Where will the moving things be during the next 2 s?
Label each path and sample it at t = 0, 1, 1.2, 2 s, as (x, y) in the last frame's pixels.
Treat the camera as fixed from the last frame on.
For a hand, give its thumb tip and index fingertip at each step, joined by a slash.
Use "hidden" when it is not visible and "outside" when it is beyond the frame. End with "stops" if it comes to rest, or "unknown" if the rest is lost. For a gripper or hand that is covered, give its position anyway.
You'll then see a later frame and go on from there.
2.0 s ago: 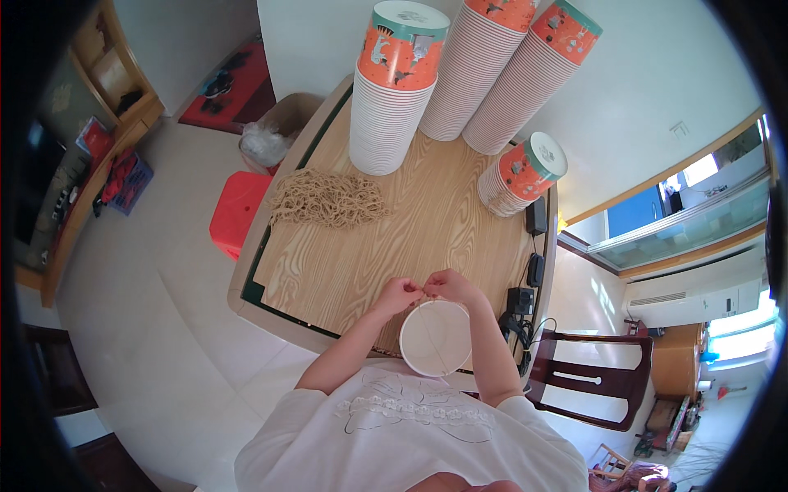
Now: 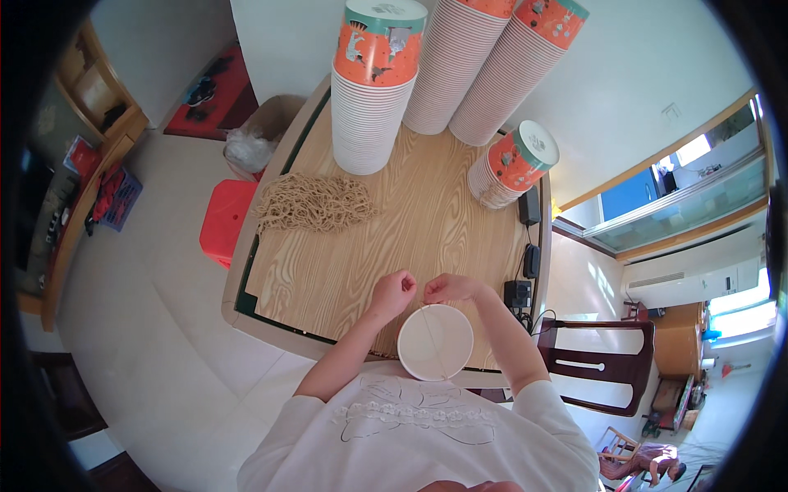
orange printed paper bucket with white inside: (435, 342) (415, 322) (410, 305) (431, 267)
piece of tan twine: (426, 322) (395, 287) (391, 278) hidden
left hand: (413, 286)/(410, 284) (390, 297)/(391, 288) (384, 287)/(388, 276) (413, 290)/(415, 263)
right hand: (426, 301)/(427, 305) (447, 302)/(441, 294) (439, 296)/(434, 283) (463, 264)/(461, 246)

